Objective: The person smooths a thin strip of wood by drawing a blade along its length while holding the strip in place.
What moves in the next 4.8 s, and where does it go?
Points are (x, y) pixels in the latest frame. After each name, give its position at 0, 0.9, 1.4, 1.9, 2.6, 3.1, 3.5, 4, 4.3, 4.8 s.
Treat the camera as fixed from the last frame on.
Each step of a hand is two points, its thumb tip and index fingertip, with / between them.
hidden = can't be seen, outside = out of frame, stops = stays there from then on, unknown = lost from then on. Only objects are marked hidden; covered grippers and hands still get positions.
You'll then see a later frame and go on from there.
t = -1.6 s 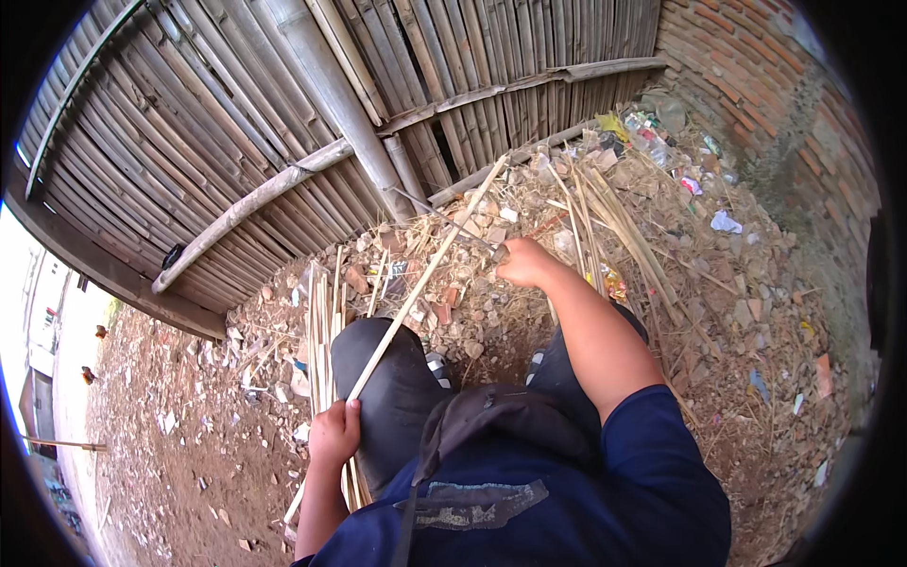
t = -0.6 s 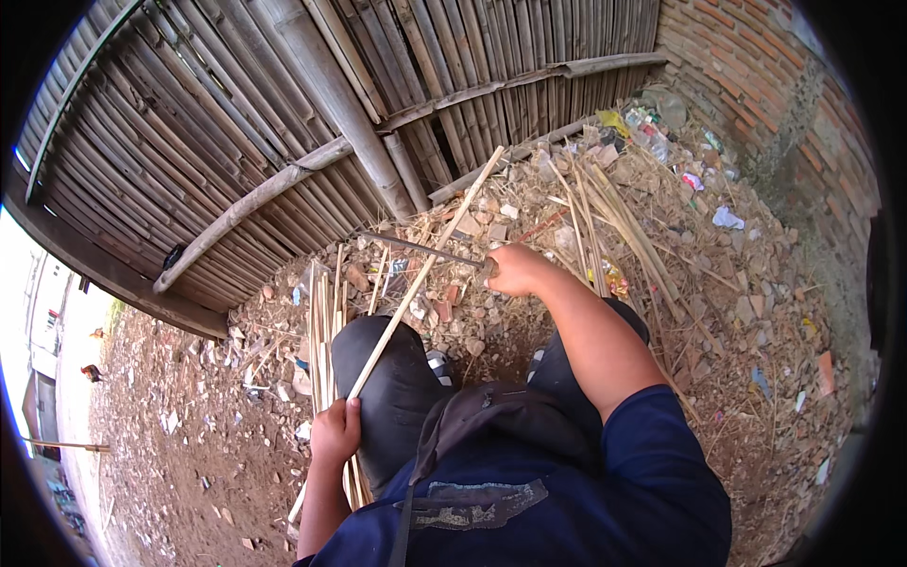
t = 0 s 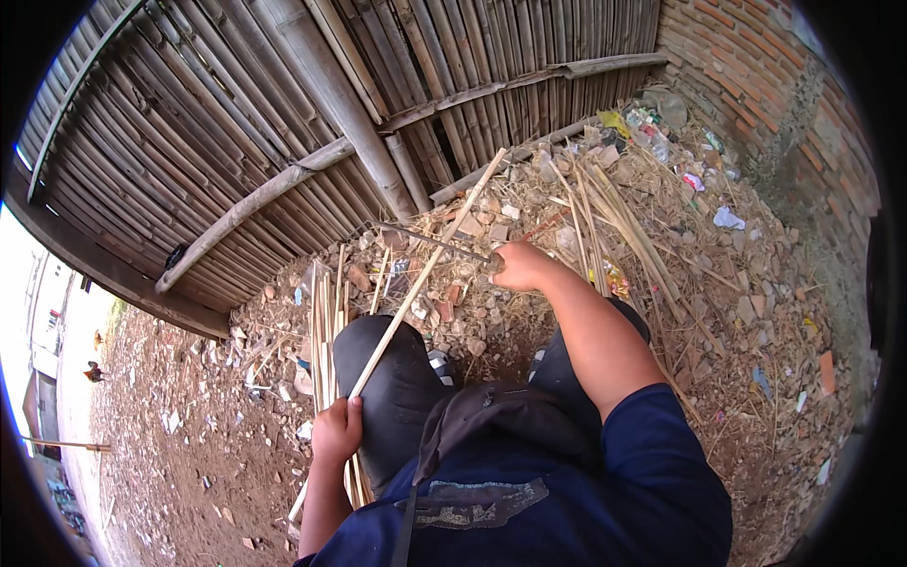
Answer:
long knife with wooden handle: (441, 244) (443, 246) (442, 243) (440, 243) (440, 242) (435, 240) (436, 240) (446, 242) (427, 258) (427, 262)

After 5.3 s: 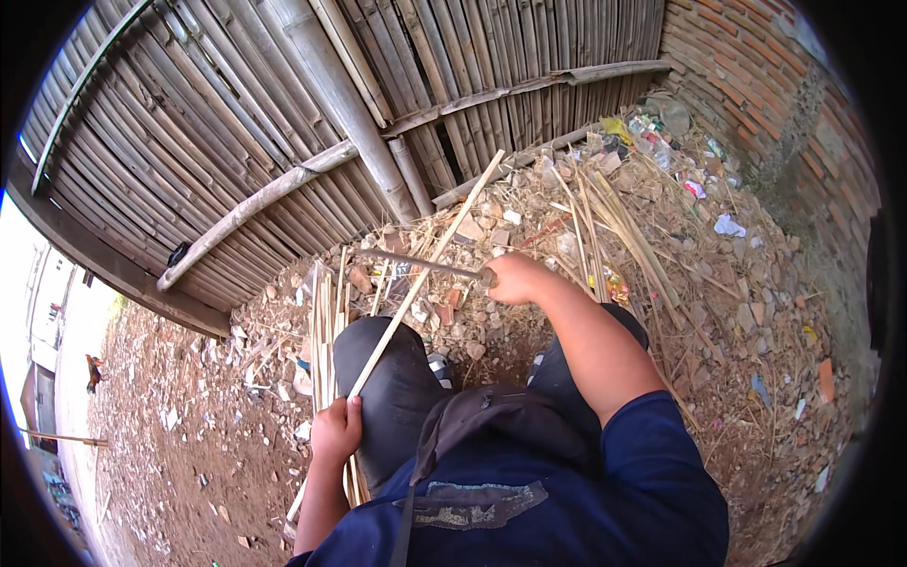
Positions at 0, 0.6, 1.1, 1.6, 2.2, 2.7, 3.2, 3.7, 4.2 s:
long knife with wooden handle: (429, 265) (433, 257) (432, 258) (433, 256) (431, 256) (430, 256) (431, 256) (431, 255) (414, 284)

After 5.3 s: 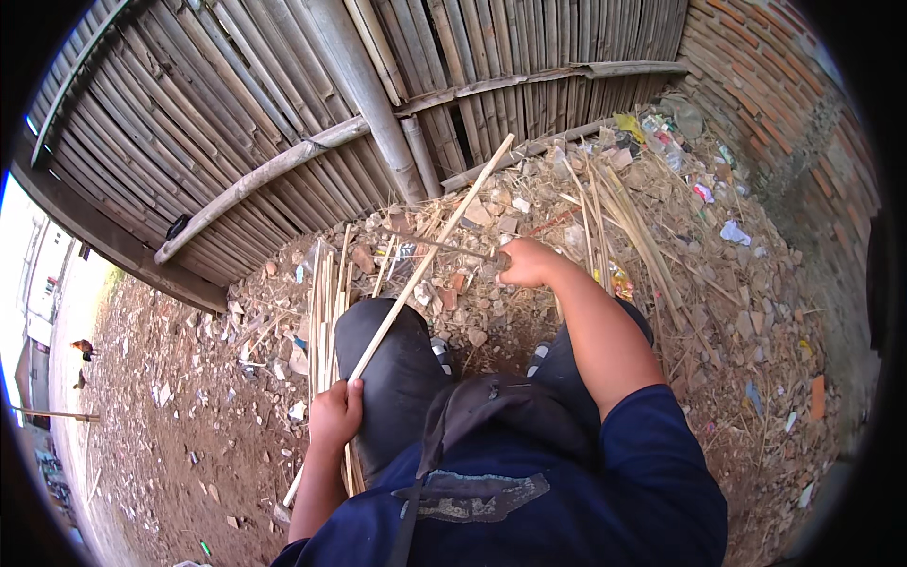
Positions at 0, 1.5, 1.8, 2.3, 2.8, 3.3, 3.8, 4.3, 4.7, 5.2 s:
long knife with wooden handle: (446, 245) (451, 228) (455, 229) (454, 228) (455, 228) (447, 239) (456, 228) (436, 253) (448, 238) (451, 238)

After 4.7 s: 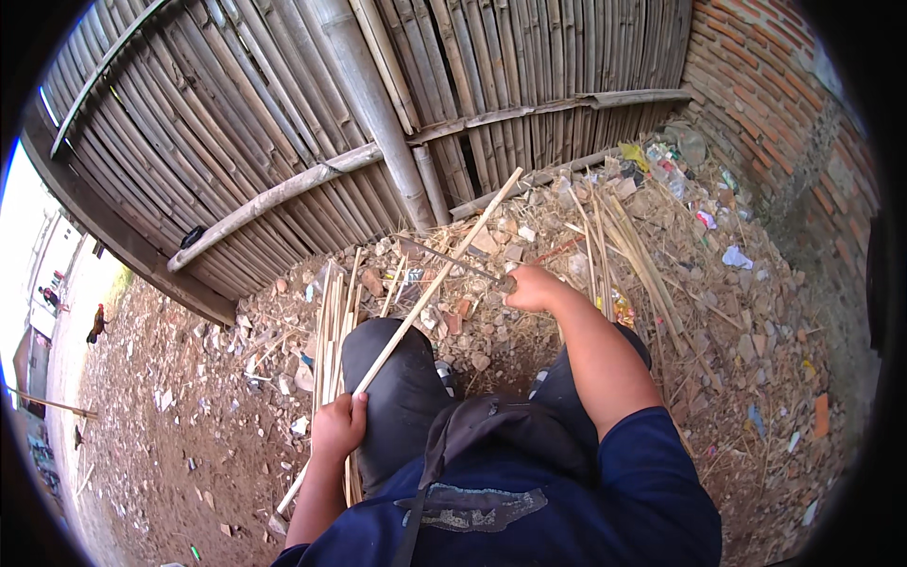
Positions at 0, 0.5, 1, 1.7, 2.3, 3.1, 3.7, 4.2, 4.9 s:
long knife with wooden handle: (456, 262) (459, 262) (453, 266) (450, 268) (450, 268) (447, 267) (447, 269) (442, 278) (453, 268)

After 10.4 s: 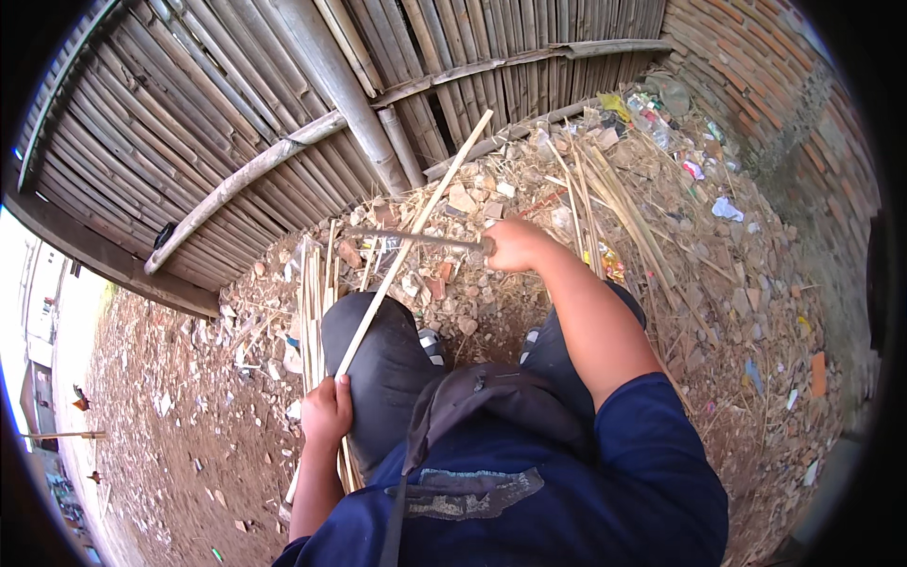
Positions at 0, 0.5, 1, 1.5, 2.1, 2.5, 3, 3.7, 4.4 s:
long knife with wooden handle: (421, 238) (409, 256) (408, 256) (416, 236) (416, 231) (447, 193) (411, 245) (412, 233) (400, 260)
right hand: (495, 263)/(492, 256) (488, 269)/(488, 262) (489, 269)/(484, 262) (488, 266)/(485, 257) (486, 261)/(485, 250) (496, 242)/(499, 231) (481, 266)/(477, 252) (480, 259)/(480, 246) (473, 274)/(472, 263)

